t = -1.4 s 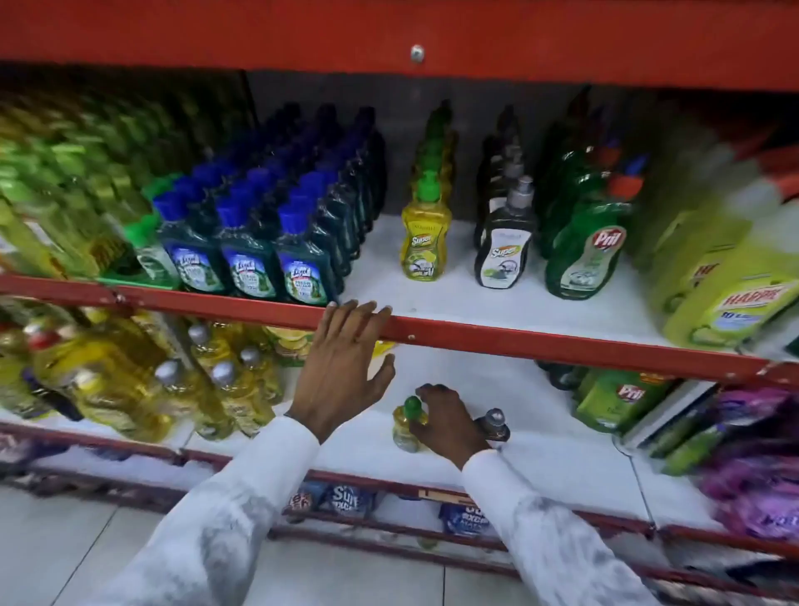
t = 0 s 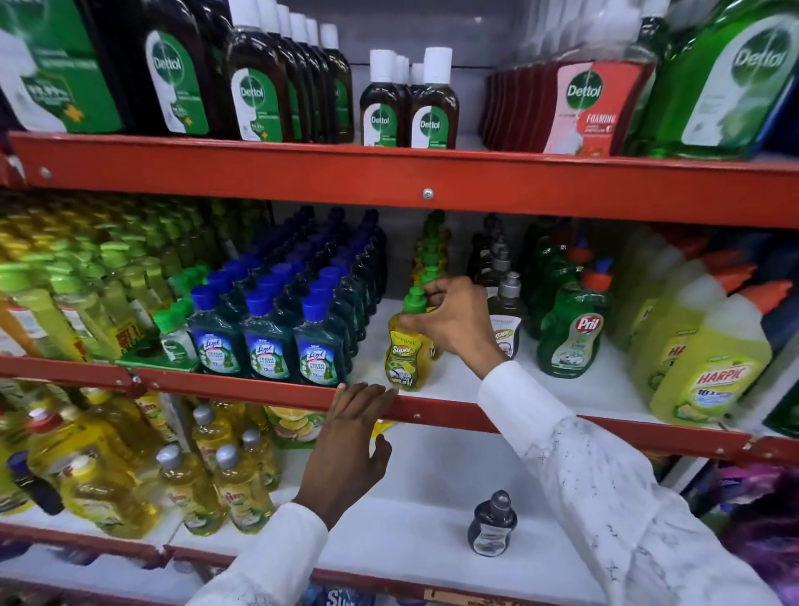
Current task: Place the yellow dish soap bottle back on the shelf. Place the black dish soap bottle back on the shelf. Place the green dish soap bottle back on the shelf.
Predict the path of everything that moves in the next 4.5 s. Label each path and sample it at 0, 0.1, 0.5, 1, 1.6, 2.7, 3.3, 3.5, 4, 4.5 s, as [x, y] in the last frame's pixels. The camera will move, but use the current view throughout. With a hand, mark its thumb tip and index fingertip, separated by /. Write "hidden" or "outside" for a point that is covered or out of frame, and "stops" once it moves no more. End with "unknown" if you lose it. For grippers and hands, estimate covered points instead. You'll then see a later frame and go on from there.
black dish soap bottle with grey cap: [492, 526] [492, 526] [492, 526] [497, 524] [540, 433] [495, 349] stops
green Pril dish soap bottle: [787, 410] [787, 410] [787, 410] [787, 410] [787, 410] [787, 410] outside outside outside [671, 352]
left hand: [382, 438]/[396, 390] [382, 441]/[396, 391] [416, 446]/[416, 397] [454, 450]/[454, 395] [452, 445]/[457, 394] [491, 458]/[486, 406] [572, 468]/[572, 409] [574, 468]/[575, 409] [576, 469]/[572, 411] [554, 466]/[555, 408]
right hand: [395, 319]/[414, 297] [395, 319]/[414, 295] [458, 365]/[472, 336] [497, 530]/[498, 500] [544, 416]/[547, 395] [544, 342]/[563, 307] outside [792, 380]/outside outside [598, 353]/[654, 343]

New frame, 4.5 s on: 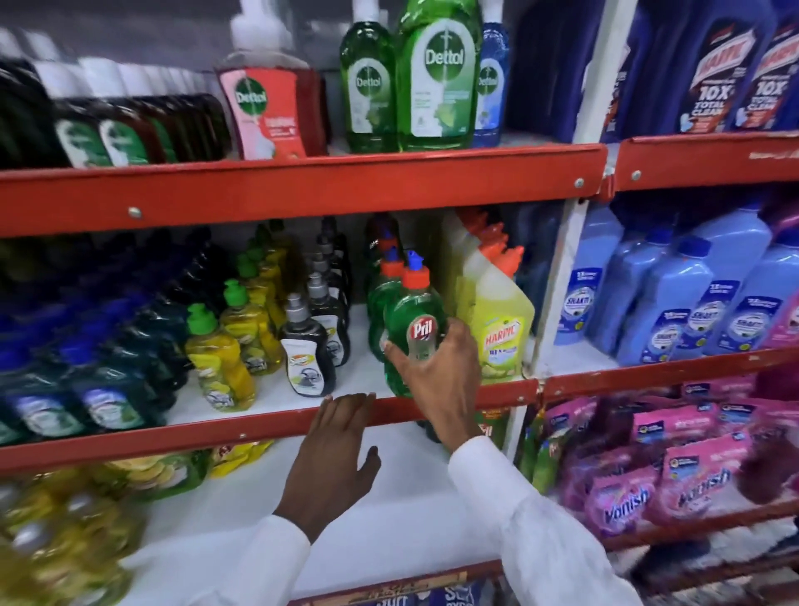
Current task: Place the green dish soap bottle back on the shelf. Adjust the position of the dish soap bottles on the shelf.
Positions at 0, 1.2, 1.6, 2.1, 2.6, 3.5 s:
black dish soap bottle with grey cap: [306, 354] [306, 354] [306, 354] [307, 353] [324, 351] [322, 352]
green Pril dish soap bottle: [416, 329] [401, 337] stops
left hand: [372, 452]/[371, 396] [393, 379]/[380, 348] [388, 381]/[379, 349] [290, 380]/[291, 364] [314, 380]/[310, 359] [175, 401]/[175, 369]
right hand: [386, 338]/[442, 319] [421, 367]/[425, 344] [421, 362]/[433, 339] [331, 377]/[337, 354] [348, 373]/[340, 353] [264, 388]/[261, 368]

